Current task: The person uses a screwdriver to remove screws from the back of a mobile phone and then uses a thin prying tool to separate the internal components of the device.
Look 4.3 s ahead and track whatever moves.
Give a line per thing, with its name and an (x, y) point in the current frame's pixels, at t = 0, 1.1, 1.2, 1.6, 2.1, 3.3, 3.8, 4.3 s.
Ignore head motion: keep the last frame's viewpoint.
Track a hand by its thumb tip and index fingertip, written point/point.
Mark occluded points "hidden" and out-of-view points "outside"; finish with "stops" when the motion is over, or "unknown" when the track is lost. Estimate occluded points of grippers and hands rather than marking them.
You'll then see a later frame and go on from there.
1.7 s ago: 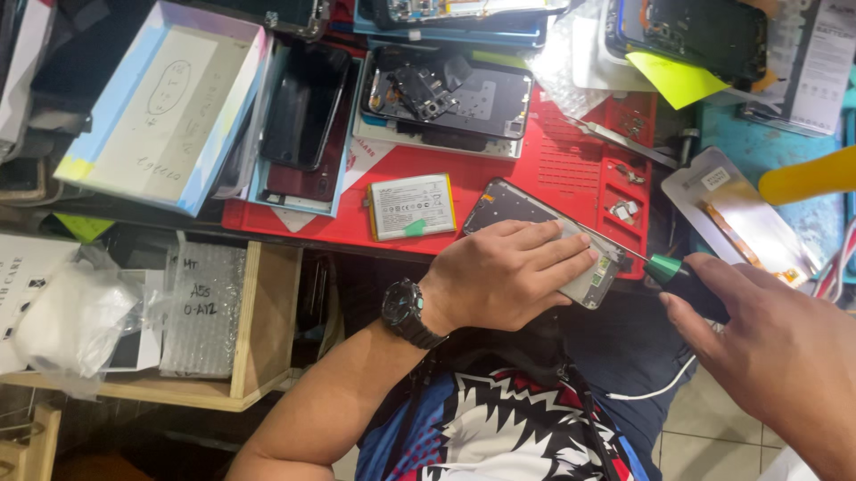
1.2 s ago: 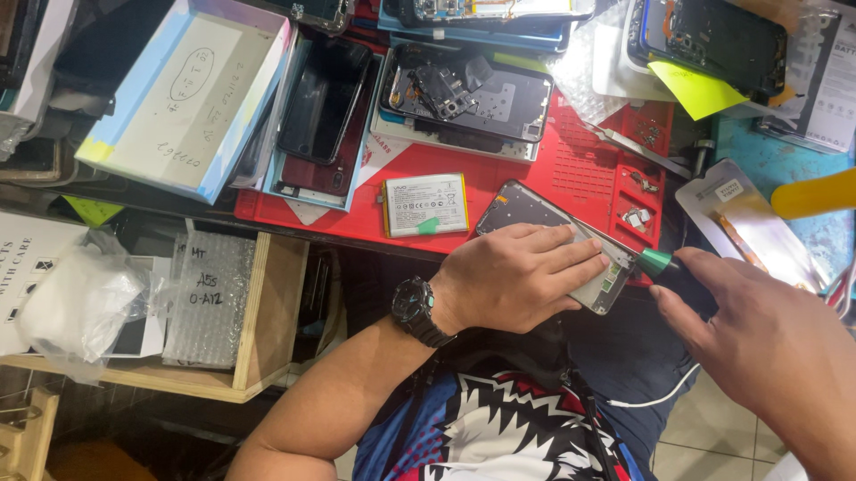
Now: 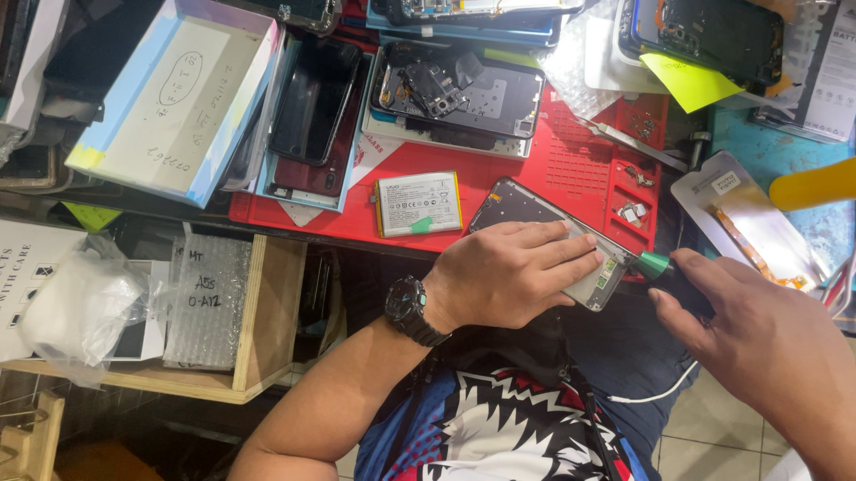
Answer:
gray phone frame: (547, 243) (547, 244) (547, 244) (547, 244) (547, 243) (541, 244) (524, 266) (519, 270)
green and black electric screwdriver tool: (654, 266) (650, 266) (650, 266) (646, 270) (646, 262) (612, 220) (592, 234) (588, 229)
left hand: (566, 304)/(598, 256) (566, 304)/(597, 256) (566, 304)/(598, 256) (566, 305)/(598, 259) (566, 305)/(599, 257) (562, 307)/(593, 265) (532, 318)/(557, 307) (523, 325)/(542, 316)
right hand: (659, 301)/(685, 259) (657, 300)/(682, 259) (657, 301)/(682, 260) (653, 305)/(677, 262) (652, 297)/(681, 257) (620, 256)/(644, 214) (602, 270)/(623, 230) (593, 260)/(618, 236)

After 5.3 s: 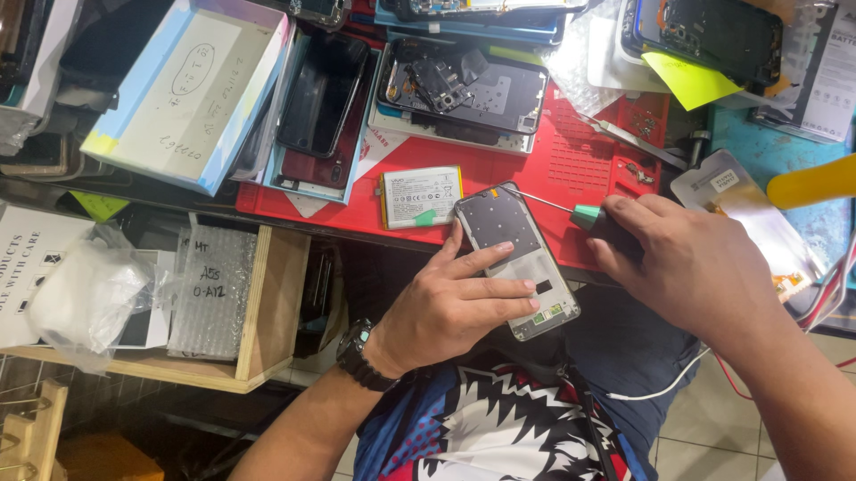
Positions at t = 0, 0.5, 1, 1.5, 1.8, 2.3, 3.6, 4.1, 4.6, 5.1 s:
gray phone frame: (518, 262) (515, 268) (537, 237) (536, 239) (536, 239) (536, 239) (557, 248) (567, 266) stops
green and black electric screwdriver tool: (587, 218) (607, 232) (674, 280) (626, 356) (617, 365) (597, 377) (664, 291) (715, 339) (719, 346) (705, 333)
left hand: (515, 318)/(533, 308) (485, 317)/(512, 309) (520, 283)/(535, 274) (530, 323)/(530, 319) (516, 322)/(514, 321) (499, 321)/(496, 323) (565, 319)/(587, 283) (600, 330)/(604, 287) stops
right hand: (597, 251)/(614, 215) (615, 265)/(636, 220) (673, 314)/(692, 271) (639, 395)/(637, 336) (632, 409)/(627, 346) (616, 413)/(604, 362) (667, 334)/(688, 281) (717, 371)/(739, 319) (721, 376)/(743, 329) (705, 367)/(726, 315)

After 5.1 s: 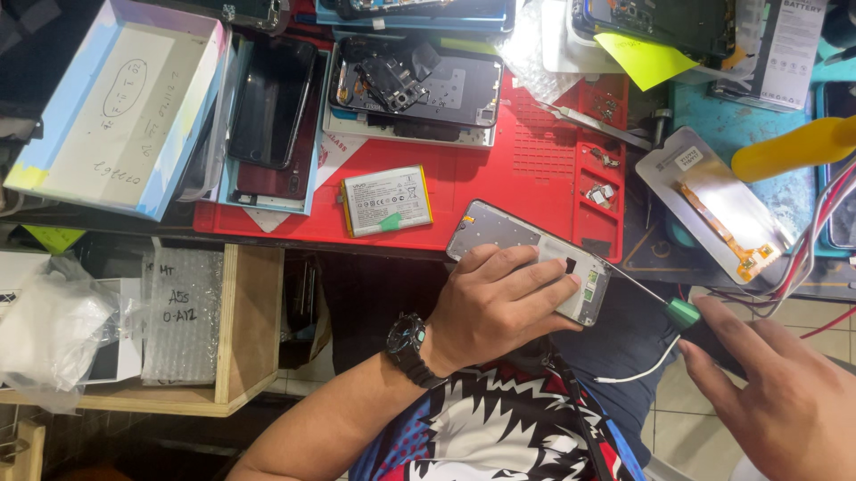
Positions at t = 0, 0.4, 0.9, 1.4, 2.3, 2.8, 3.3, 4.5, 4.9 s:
gray phone frame: (530, 262) (528, 262) (529, 263) (528, 263) (519, 262) (509, 263) stops
green and black electric screwdriver tool: (682, 314) (664, 304) (672, 301) (668, 304) (611, 252) (561, 230) (562, 233) (547, 242) (554, 237)
left hand: (573, 324)/(573, 280) (572, 323)/(572, 281) (572, 325)/(572, 280) (571, 324)/(571, 282) (566, 324)/(565, 279) (561, 325)/(559, 281) stops
right hand: (684, 348)/(702, 294) (666, 338)/(681, 288) (671, 329)/(688, 279) (668, 336)/(684, 286) (622, 284)/(630, 238) (576, 261)/(582, 218) (575, 265)/(582, 218) (562, 273)/(565, 229) (569, 269)/(571, 221)

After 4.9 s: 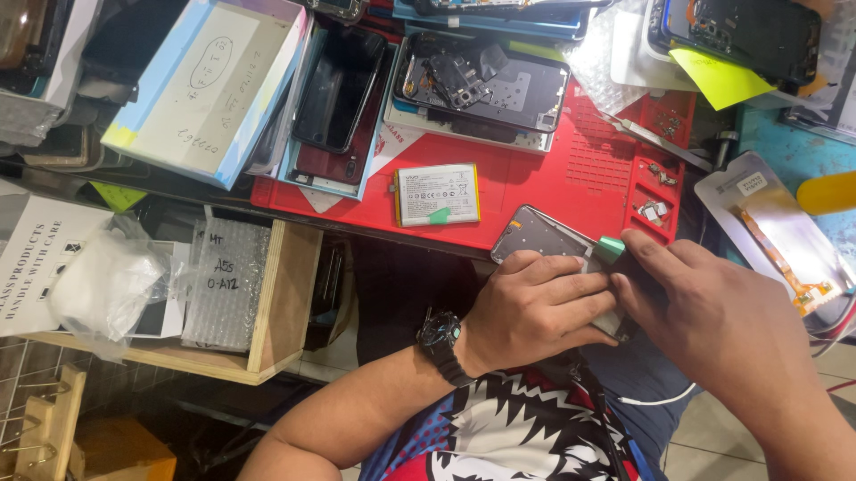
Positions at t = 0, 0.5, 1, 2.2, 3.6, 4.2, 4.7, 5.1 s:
gray phone frame: (562, 271) (562, 272) (562, 272) (561, 271) (578, 260) (578, 257) (574, 254) (555, 269)
green and black electric screwdriver tool: (610, 251) (610, 252) (608, 251) (613, 251) (670, 280) (737, 317) (741, 317) (734, 318)
left hand: (610, 339)/(611, 297) (611, 337)/(610, 298) (610, 337)/(607, 298) (609, 337)/(610, 295) (542, 192)/(536, 190) (536, 185)/(527, 184) (583, 320)/(624, 299) (558, 334)/(579, 320)
right hand: (623, 285)/(629, 237) (626, 289)/(630, 242) (623, 286)/(631, 240) (624, 285)/(635, 236) (677, 312)/(682, 272) (731, 344)/(762, 299) (736, 347)/(768, 301) (728, 350)/(759, 297)

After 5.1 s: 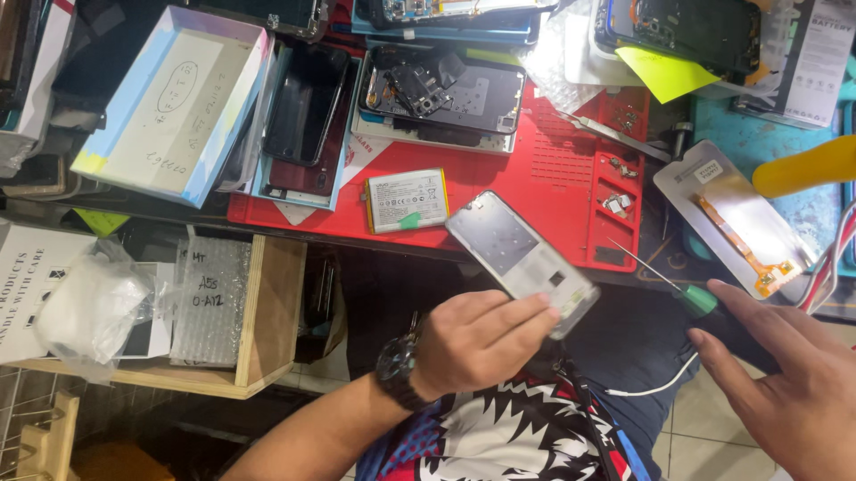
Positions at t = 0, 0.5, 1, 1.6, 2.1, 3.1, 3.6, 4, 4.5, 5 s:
gray phone frame: (522, 263) (466, 272) (524, 311) (514, 304) (509, 299) (544, 283) (555, 298) (559, 302) (574, 316) (575, 319)
green and black electric screwdriver tool: (698, 302) (650, 300) (639, 286) (617, 268) (615, 253) (685, 276) (681, 280) (684, 270) (672, 296) (670, 293)
left hand: (529, 327)/(546, 311) (446, 328)/(425, 277) (493, 341)/(497, 282) (525, 388)/(470, 271) (505, 368)/(472, 263) (516, 339)/(525, 243) (543, 355)/(527, 253) (555, 364)/(528, 262) (582, 384)/(535, 280) (579, 387)/(535, 282)
right hand: (695, 333)/(719, 279) (653, 331)/(669, 277) (650, 318)/(659, 267) (629, 307)/(644, 259) (628, 286)/(635, 240) (698, 307)/(709, 264) (695, 318)/(704, 267) (698, 307)/(709, 261) (680, 330)/(697, 279) (682, 330)/(696, 276)

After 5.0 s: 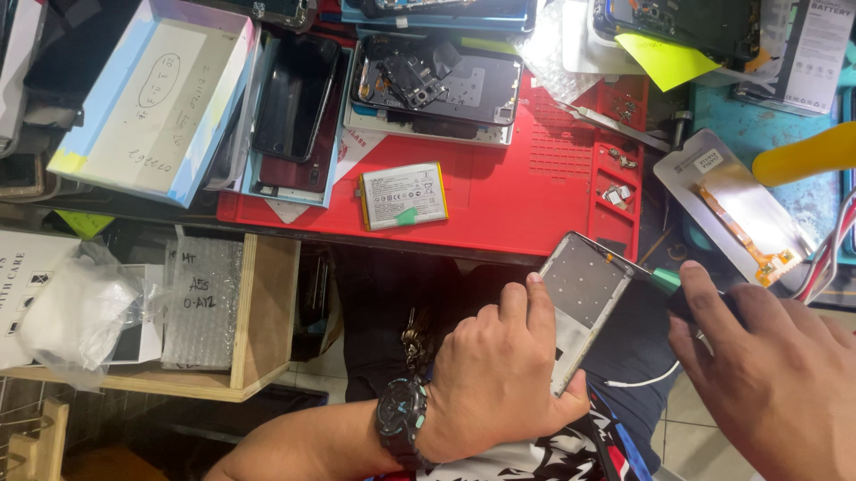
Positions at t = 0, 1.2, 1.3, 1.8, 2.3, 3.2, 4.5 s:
gray phone frame: (571, 313) (546, 279) (545, 280) (552, 284) (522, 237) (508, 228) (508, 228)
green and black electric screwdriver tool: (666, 282) (699, 273) (683, 267) (674, 265) (684, 268) (630, 345) (641, 333)
left hand: (577, 381)/(529, 276) (527, 332)/(523, 233) (528, 335)/(520, 237) (539, 342)/(523, 241) (481, 271)/(525, 201) (527, 310)/(525, 311) (480, 324)/(480, 311)
right hand: (679, 319)/(693, 264) (704, 303)/(719, 254) (697, 299)/(711, 252) (686, 298)/(699, 256) (688, 298)/(706, 250) (644, 382)/(641, 320) (659, 365)/(647, 313)

